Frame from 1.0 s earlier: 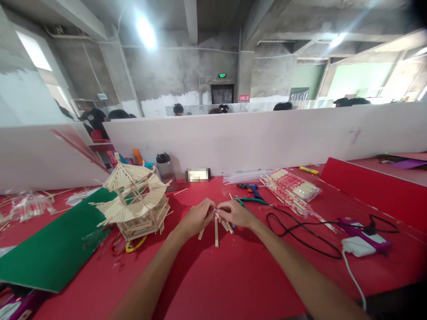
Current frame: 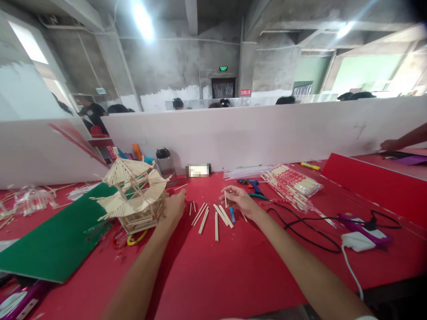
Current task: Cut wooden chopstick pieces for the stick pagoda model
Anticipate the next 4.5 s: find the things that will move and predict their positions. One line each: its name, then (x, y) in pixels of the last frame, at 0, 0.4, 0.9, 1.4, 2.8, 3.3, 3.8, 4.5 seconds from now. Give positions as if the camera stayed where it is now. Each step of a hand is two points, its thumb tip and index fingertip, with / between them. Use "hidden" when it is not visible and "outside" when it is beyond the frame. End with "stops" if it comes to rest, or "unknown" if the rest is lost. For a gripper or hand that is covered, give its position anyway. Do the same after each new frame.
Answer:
long wooden chopstick: (241, 211) (241, 211) (241, 211) (241, 211) (241, 211) (241, 211) (241, 211) (237, 194)
left hand: (184, 198)/(184, 197) (195, 204)/(189, 203) (192, 210)/(192, 208) (193, 209)/(192, 208) (194, 204)/(198, 199) (193, 204)/(197, 196) (193, 203)/(197, 196) (195, 202)/(201, 192)
right hand: (225, 195)/(224, 193) (226, 193)/(227, 194) (231, 189)/(229, 187) (237, 207)/(235, 203) (232, 197)/(226, 193) (228, 200)/(225, 200) (235, 196)/(232, 194) (239, 205)/(234, 198)

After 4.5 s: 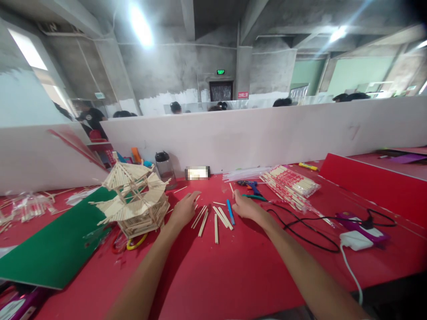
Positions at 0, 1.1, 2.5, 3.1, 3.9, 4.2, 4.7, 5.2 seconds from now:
long wooden chopstick: (235, 196) (229, 191) (227, 188) (226, 187) stops
short chopstick piece: (196, 207) (216, 202) stops
left hand: (194, 204)/(200, 195) (217, 206)/(218, 205) (219, 212)/(221, 203) (217, 211)/(221, 201) (218, 207)/(219, 205) (219, 208)/(218, 209) (220, 209)/(218, 210) (220, 212)/(220, 208)
right hand: (238, 206)/(233, 199) (232, 185)/(230, 187) (222, 200)/(222, 199) stops

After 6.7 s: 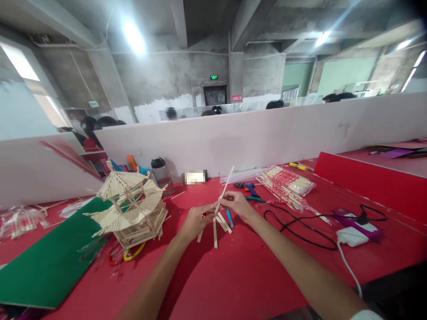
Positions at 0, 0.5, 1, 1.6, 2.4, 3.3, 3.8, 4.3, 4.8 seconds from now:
left hand: (215, 215)/(220, 203) (215, 215)/(219, 204) (215, 215)/(219, 203) (217, 212)/(216, 220) (217, 213)/(216, 219) stops

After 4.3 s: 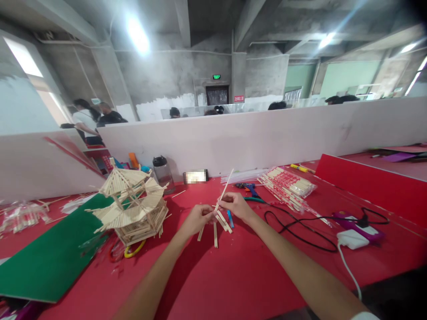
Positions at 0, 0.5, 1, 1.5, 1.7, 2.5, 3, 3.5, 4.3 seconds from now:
blue marker pen: (230, 218) (230, 218) (230, 218) (230, 218) (230, 218) (230, 218) (230, 218) (230, 218) (226, 201)
long wooden chopstick: (224, 190) (225, 190) (226, 191) (224, 190) (224, 191) (223, 193) (223, 192) (220, 190) (208, 188)
short chopstick piece: (217, 206) (217, 204) (218, 204) (216, 206) (215, 206) (215, 207) (215, 207) (214, 205) (206, 204)
left hand: (219, 213)/(217, 218) (219, 217)/(217, 216) (217, 213)/(216, 215) (218, 210)/(217, 217) (219, 211)/(217, 217) (219, 212)/(216, 219) (219, 212)/(220, 217) (217, 210)/(217, 214) (211, 205)/(211, 208)

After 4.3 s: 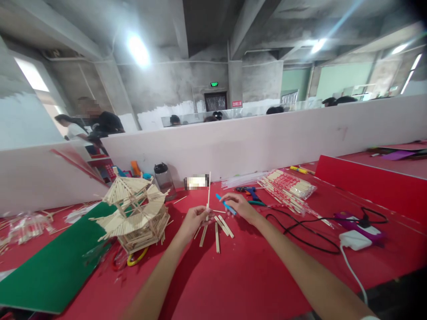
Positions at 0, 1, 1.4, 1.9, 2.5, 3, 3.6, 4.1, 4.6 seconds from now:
blue marker pen: (226, 205) (231, 199) (231, 202) (232, 207) (232, 209) (229, 202) (236, 199) (235, 199) (233, 202)
right hand: (226, 203)/(221, 203) (227, 196)/(230, 205) (228, 206)/(231, 200) (234, 209)/(233, 206) (233, 206)/(225, 200) (225, 201)/(223, 196) (225, 198)/(222, 198) (224, 199)/(221, 201) (223, 204)/(222, 205)

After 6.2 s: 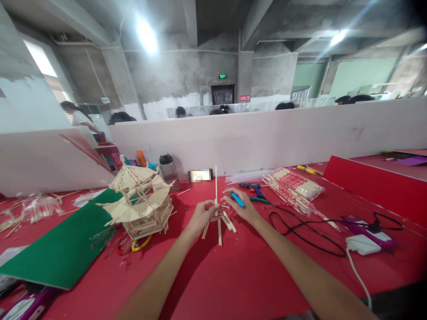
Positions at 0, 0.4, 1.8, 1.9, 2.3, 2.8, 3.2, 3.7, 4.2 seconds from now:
blue marker pen: (238, 199) (236, 200) (235, 202) (235, 202) (242, 190) (234, 200) stops
right hand: (226, 198)/(224, 195) (223, 204)/(225, 199) (223, 203)/(221, 195) (223, 203)/(221, 194) (231, 189)/(225, 188) (226, 200)/(223, 201) stops

